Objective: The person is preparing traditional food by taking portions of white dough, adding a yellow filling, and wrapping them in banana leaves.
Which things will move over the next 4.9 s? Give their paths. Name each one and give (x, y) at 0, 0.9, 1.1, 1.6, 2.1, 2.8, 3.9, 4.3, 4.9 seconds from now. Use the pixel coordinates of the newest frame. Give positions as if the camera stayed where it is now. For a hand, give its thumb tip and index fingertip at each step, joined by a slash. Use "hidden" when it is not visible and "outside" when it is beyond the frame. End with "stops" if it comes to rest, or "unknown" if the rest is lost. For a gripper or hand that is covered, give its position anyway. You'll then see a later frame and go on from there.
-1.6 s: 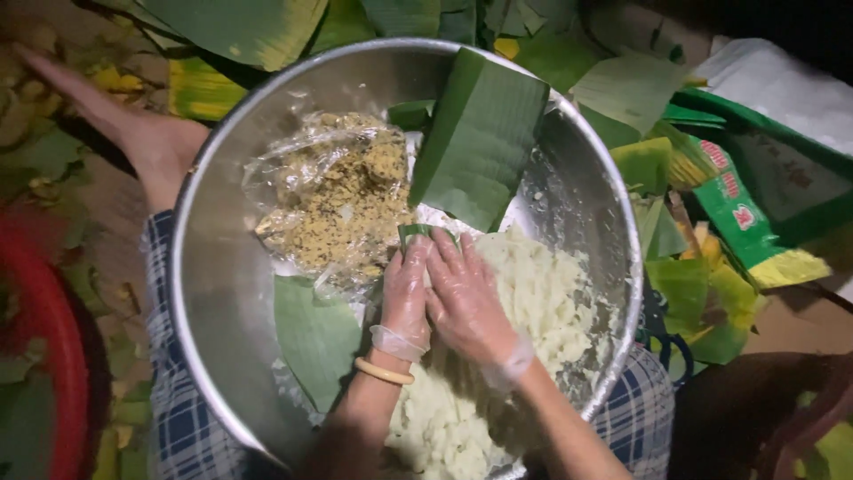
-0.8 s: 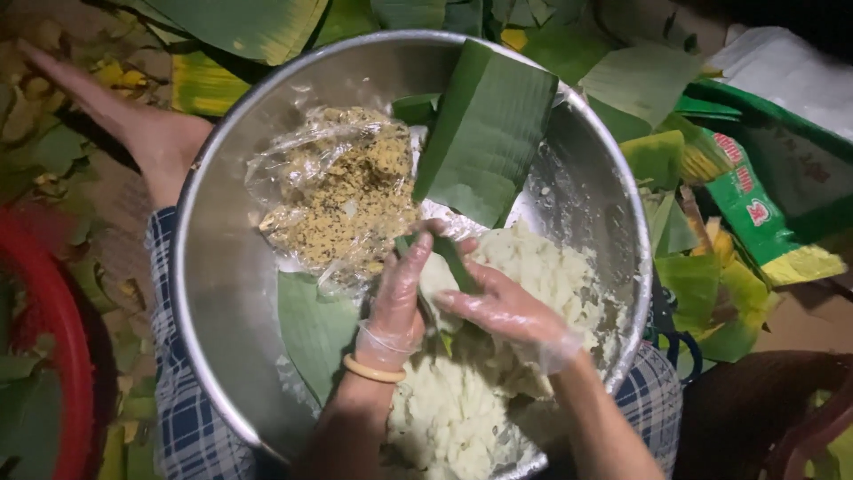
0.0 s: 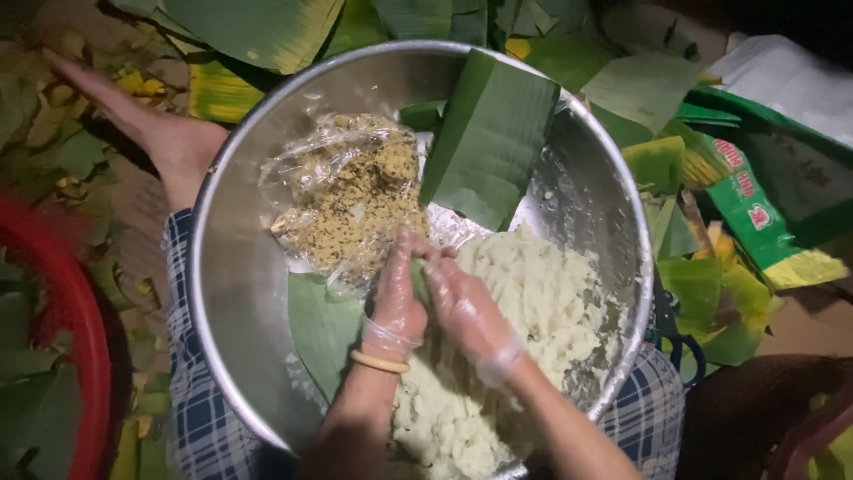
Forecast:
banana leaf parcel of dough: (421, 280) (263, 350) hidden hidden hidden hidden hidden hidden hidden
small banana leaf piece: hidden (416, 282) (416, 282) (416, 282) (442, 270) (452, 277) (465, 193) stops
portion of white dough: hidden hidden hidden hidden hidden hidden hidden (442, 426) (450, 268)
left hand: (401, 226)/(427, 259) (211, 303)/(215, 293) outside (398, 294)/(408, 288) (450, 306)/(454, 279) (439, 264)/(446, 247) (402, 251)/(400, 237) (421, 250)/(417, 238) (421, 230)/(464, 225)
right hand: (410, 264)/(406, 257) (496, 396)/(489, 373) (502, 400)/(493, 375) (500, 397)/(492, 373) (505, 395)/(498, 372) (513, 385)/(509, 357) (421, 401)/(437, 398) (447, 451)/(434, 439) (448, 301)/(448, 240)

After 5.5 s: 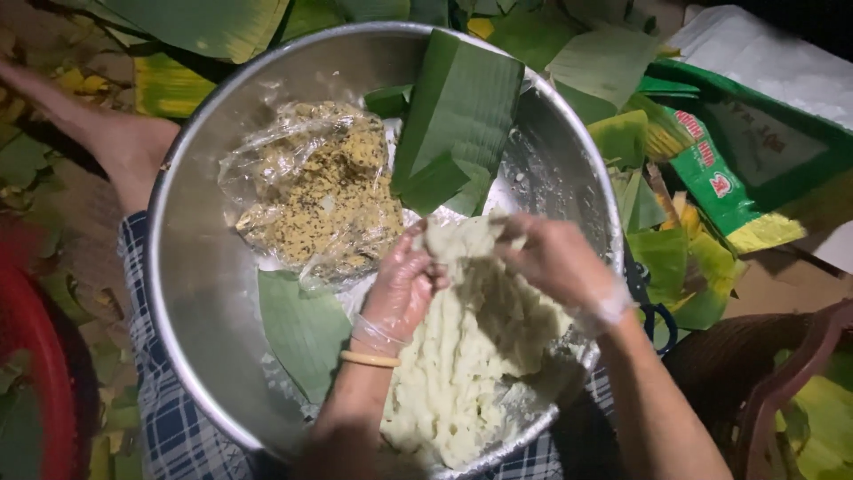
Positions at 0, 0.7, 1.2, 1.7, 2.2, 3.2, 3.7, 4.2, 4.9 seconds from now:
portion of white dough: (461, 240) (446, 259) (418, 274) (425, 276) (428, 272) (439, 278) (425, 256) (434, 253) (240, 242)
left hand: (433, 254)/(425, 222) (430, 260)/(434, 217) (398, 238)/(432, 231) (403, 234)/(425, 220) (414, 239)/(437, 227) (440, 238)/(445, 229) (400, 236)/(425, 233) (446, 253)/(441, 226) (190, 232)/(210, 216)
right hand: (492, 258)/(494, 240) (475, 267)/(462, 267) (404, 255)/(403, 262) (436, 273)/(440, 281) (436, 276)/(434, 263) (437, 275)/(441, 265) (429, 276)/(433, 262) (444, 278)/(441, 262) (318, 222)/(298, 205)

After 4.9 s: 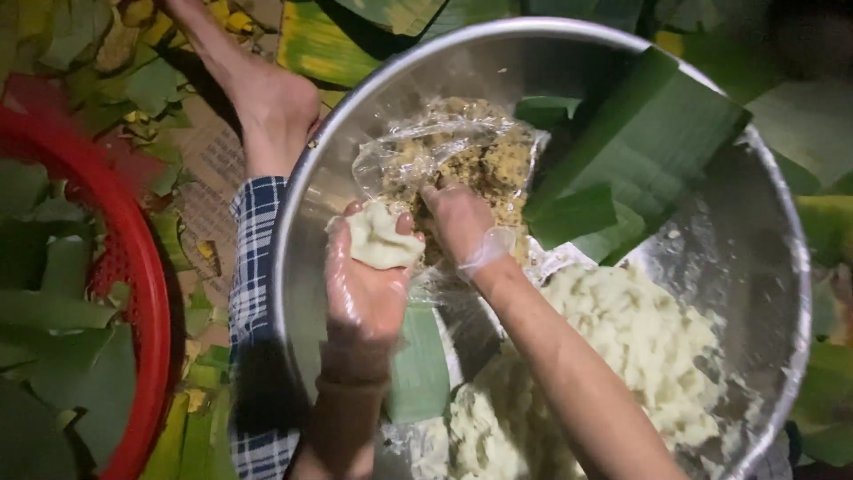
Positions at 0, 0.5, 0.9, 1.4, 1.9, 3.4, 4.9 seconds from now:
small banana leaf piece: (573, 216) (573, 216) (573, 216) (573, 216) (573, 216) (573, 216) (588, 291)
portion of white dough: (381, 236) (364, 243) (452, 240) (542, 272) (543, 301) (692, 382) (637, 437)
left hand: (338, 215)/(355, 198) (358, 231)/(352, 203) (398, 220)/(437, 192) (503, 254)/(526, 221) (548, 292)/(554, 244) (703, 407)/(717, 374) (627, 310)/(623, 292)
right hand: (439, 216)/(422, 192) (436, 216)/(431, 215) (530, 242)/(522, 223) (563, 278)/(596, 220) (518, 334)/(546, 246) (682, 401)/(672, 335) (626, 449)/(628, 404)

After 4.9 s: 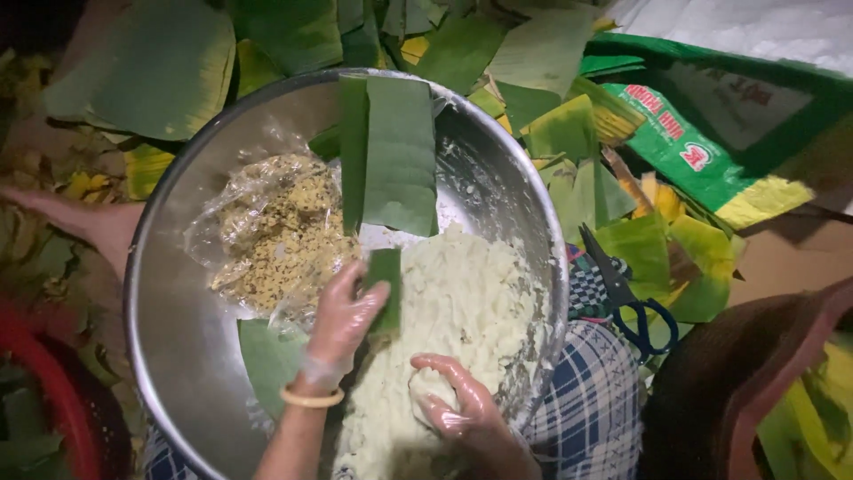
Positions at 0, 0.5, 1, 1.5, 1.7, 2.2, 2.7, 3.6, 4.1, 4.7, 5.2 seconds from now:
small banana leaf piece: (384, 287) (371, 301) (312, 299) (331, 348) (338, 307) (340, 324) (342, 341) (335, 310) (321, 331) (318, 338) (333, 340)
portion of white dough: (433, 392) (377, 327) (328, 312) (320, 337) (317, 314) (327, 315) (323, 319) (315, 327) hidden hidden hidden
left hand: (388, 291)/(385, 278) (355, 318)/(370, 290) (311, 299)/(335, 297) (300, 302)/(331, 321) (273, 294)/(316, 281) (294, 299)/(332, 300) (305, 293)/(349, 302) (244, 323)/(289, 282) (292, 297)/(332, 306) (291, 302)/(317, 332) (318, 322)/(338, 297)
right hand: (427, 406)/(418, 367) (348, 353)/(368, 285) (324, 342)/(310, 292) (298, 323)/(299, 310) (365, 306)/(369, 288) (345, 363)/(318, 321) (325, 343)/(298, 317) (341, 323)/(358, 329) (278, 353)/(296, 322) (281, 361)/(302, 328) (346, 359)/(354, 356)

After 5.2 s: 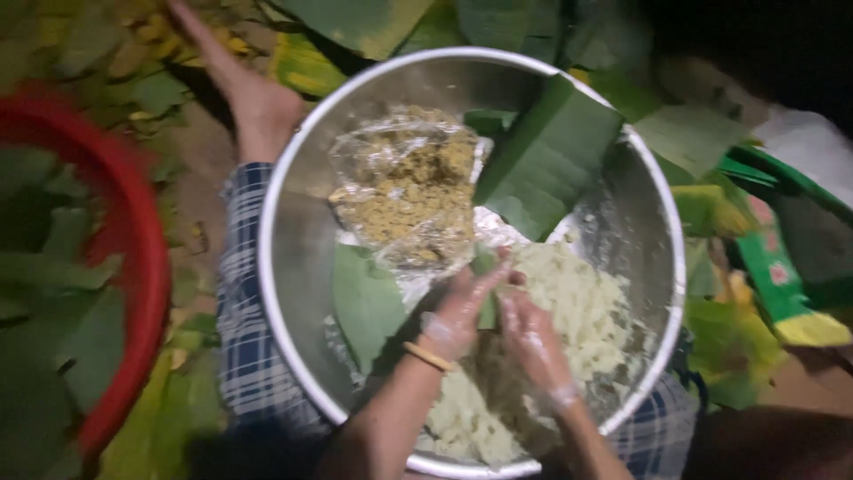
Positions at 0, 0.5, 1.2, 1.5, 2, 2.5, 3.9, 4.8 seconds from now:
small banana leaf piece: (485, 287) outside hidden hidden hidden hidden hidden hidden
left hand: (504, 266)/(503, 251) outside (433, 302)/(432, 311) (445, 300)/(442, 298) (511, 412)/(526, 371) (539, 383)/(549, 344) (574, 329)/(589, 327) (535, 300)/(533, 305)
right hand: (504, 309)/(498, 309) (550, 391)/(543, 391) (455, 288)/(463, 295) (449, 374)/(450, 377) (586, 367)/(586, 350) (595, 362)/(597, 345) (646, 354)/(657, 313) (633, 353)/(628, 322)

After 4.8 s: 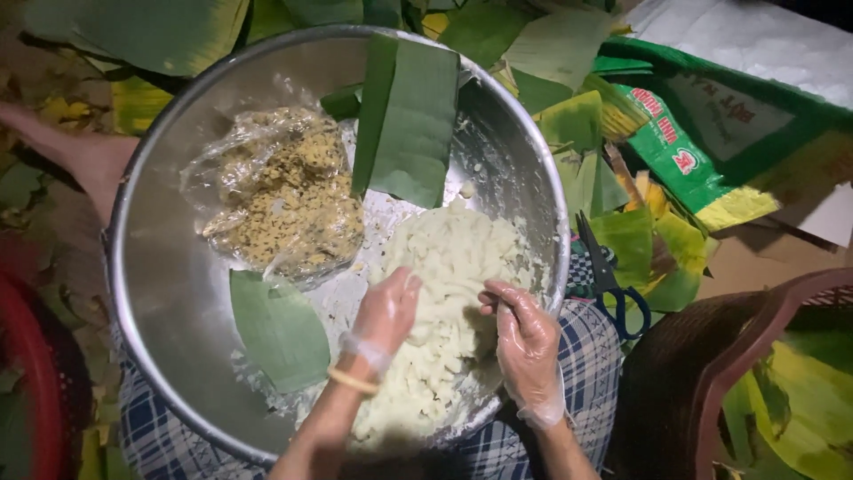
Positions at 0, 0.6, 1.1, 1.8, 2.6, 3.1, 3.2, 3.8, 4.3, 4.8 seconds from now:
portion of white dough: hidden (401, 286) (360, 274) (392, 286) (326, 294) (349, 288) (365, 284) (348, 268) (372, 285) (362, 281)
left hand: (414, 284)/(418, 289) (379, 292)/(395, 266) (364, 277)/(360, 251) (389, 283)/(394, 261) (314, 275)/(344, 229) (337, 261)/(381, 237) (379, 287)/(400, 259) (297, 244)/(337, 227) (374, 280)/(381, 263) (409, 308)/(409, 297)
right hand: (501, 314)/(487, 284) (497, 318)/(480, 289) (472, 316)/(460, 292) (413, 314)/(417, 282) (313, 317)/(300, 254) (317, 310)/(331, 260) (322, 280)/(367, 214) (388, 314)/(395, 299) (333, 244)/(325, 232) (312, 227)/(308, 229)

